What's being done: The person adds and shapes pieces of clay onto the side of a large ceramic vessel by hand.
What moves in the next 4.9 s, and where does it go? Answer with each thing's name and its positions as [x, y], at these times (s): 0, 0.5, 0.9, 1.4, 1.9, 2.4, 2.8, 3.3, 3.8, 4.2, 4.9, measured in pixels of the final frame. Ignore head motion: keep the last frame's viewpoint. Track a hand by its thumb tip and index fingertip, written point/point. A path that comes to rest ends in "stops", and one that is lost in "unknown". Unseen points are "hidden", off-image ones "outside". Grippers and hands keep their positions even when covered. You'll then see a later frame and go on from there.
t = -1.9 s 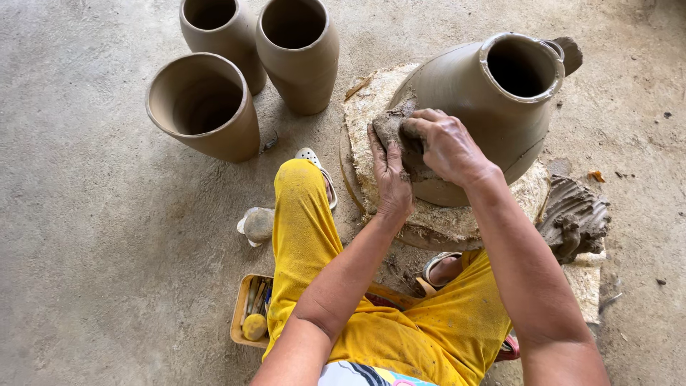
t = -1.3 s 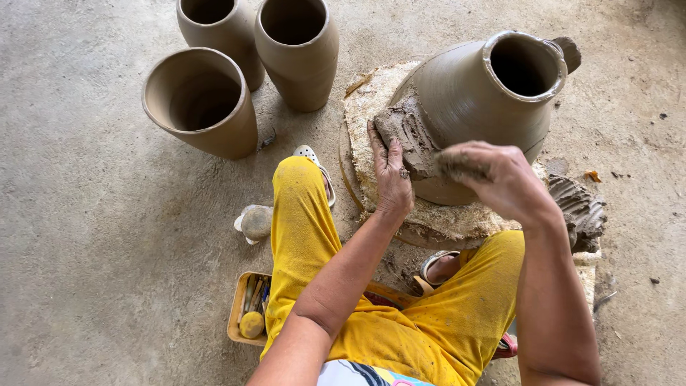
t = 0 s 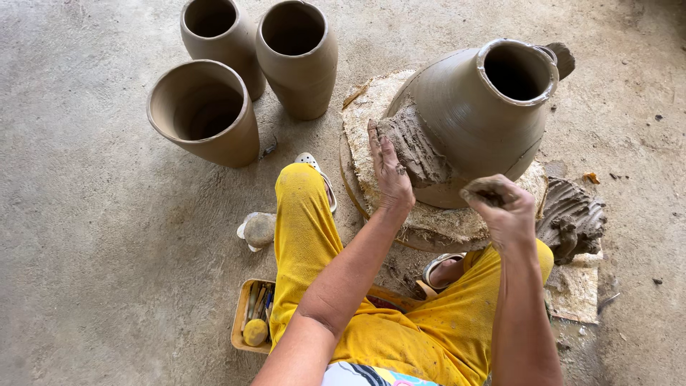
left hand: [381, 144]/[369, 138] [378, 155]/[367, 149] [420, 175]/[431, 184] [432, 187]/[443, 196] [425, 182]/[453, 188] [439, 191]/[455, 196] [432, 190]/[457, 193] [415, 183]/[435, 183] [422, 186]/[439, 183] [406, 175]/[431, 171] [414, 181]/[450, 182]
right hand: [471, 196]/[473, 190] [442, 227]/[462, 192] [470, 227]/[468, 201] [528, 197]/[517, 166] [518, 197]/[481, 182] [524, 203]/[478, 196] [520, 189]/[476, 176] [512, 201]/[465, 188] [520, 180]/[479, 163] [503, 193]/[455, 180] [512, 207]/[469, 197]

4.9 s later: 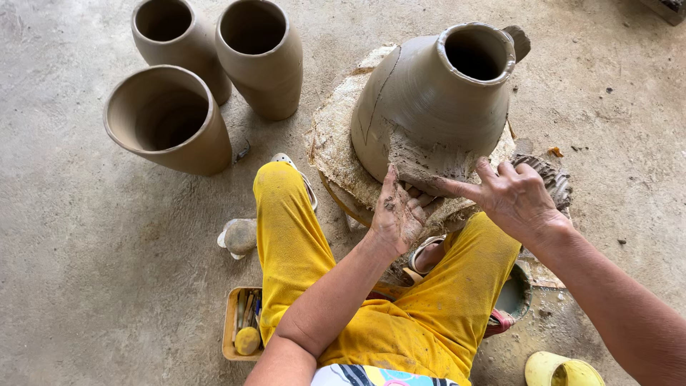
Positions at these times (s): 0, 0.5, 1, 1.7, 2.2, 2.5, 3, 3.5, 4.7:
left hand: [389, 168]/[424, 167] [390, 170]/[417, 182] [380, 163]/[413, 162] [380, 156]/[411, 152] [380, 157]/[410, 163] [381, 164]/[402, 164] [397, 164]/[355, 126] [397, 135]/[350, 99] [381, 200]/[372, 177]
right hand: [484, 185]/[443, 179] [485, 178]/[447, 158] [474, 169]/[430, 159] [464, 163]/[420, 152] [457, 169]/[414, 162] [462, 149]/[416, 135] [531, 197]/[538, 170] [563, 249]/[590, 226] [500, 191]/[494, 184]

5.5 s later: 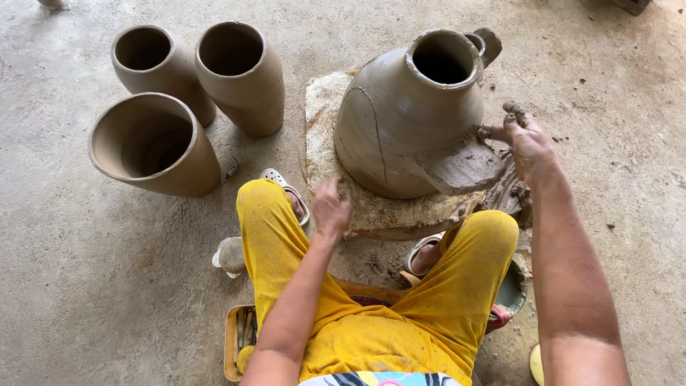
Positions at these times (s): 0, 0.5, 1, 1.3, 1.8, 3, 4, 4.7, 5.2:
left hand: [346, 189]/[341, 178] [350, 182]/[321, 169] [373, 201]/[348, 181] [380, 206]/[360, 185] [380, 206]/[362, 185] [371, 198]/[358, 189] [418, 164]/[455, 165] [408, 161]/[456, 161] [410, 164]/[459, 164]
right hand: [512, 122]/[504, 115] [487, 129]/[503, 106] [510, 122]/[491, 106] [489, 122]/[476, 106] [460, 165]/[459, 135] [555, 129]/[528, 107] [501, 159]/[459, 139] [473, 163]/[453, 135] [475, 170]/[467, 147]

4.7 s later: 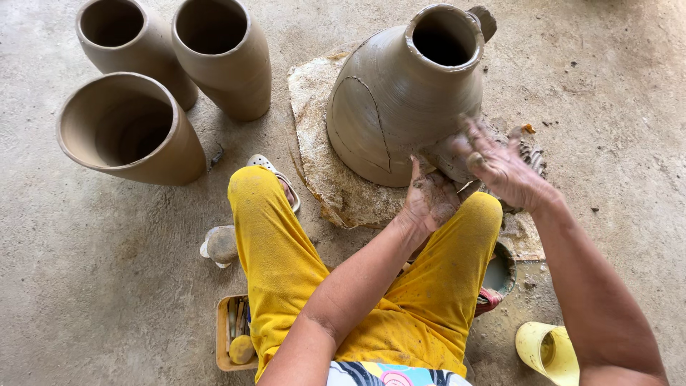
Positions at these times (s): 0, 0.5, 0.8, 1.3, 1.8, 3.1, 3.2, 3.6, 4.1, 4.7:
left hand: [409, 152]/[458, 153] [411, 156]/[461, 156] [407, 155]/[459, 157] [407, 182]/[434, 185] [369, 204]/[362, 191] [407, 188]/[357, 149] [418, 194]/[368, 157] [369, 186]/[352, 171] [388, 181]/[395, 164] [386, 177]/[396, 161]
right hand: [481, 158]/[457, 126] [481, 165]/[471, 138] [520, 134]/[483, 119] [509, 163]/[525, 116] [499, 129]/[474, 121] [454, 229]/[460, 211] [455, 230]/[462, 213] [447, 212]/[458, 199] [436, 193]/[434, 191] [439, 194]/[439, 195]

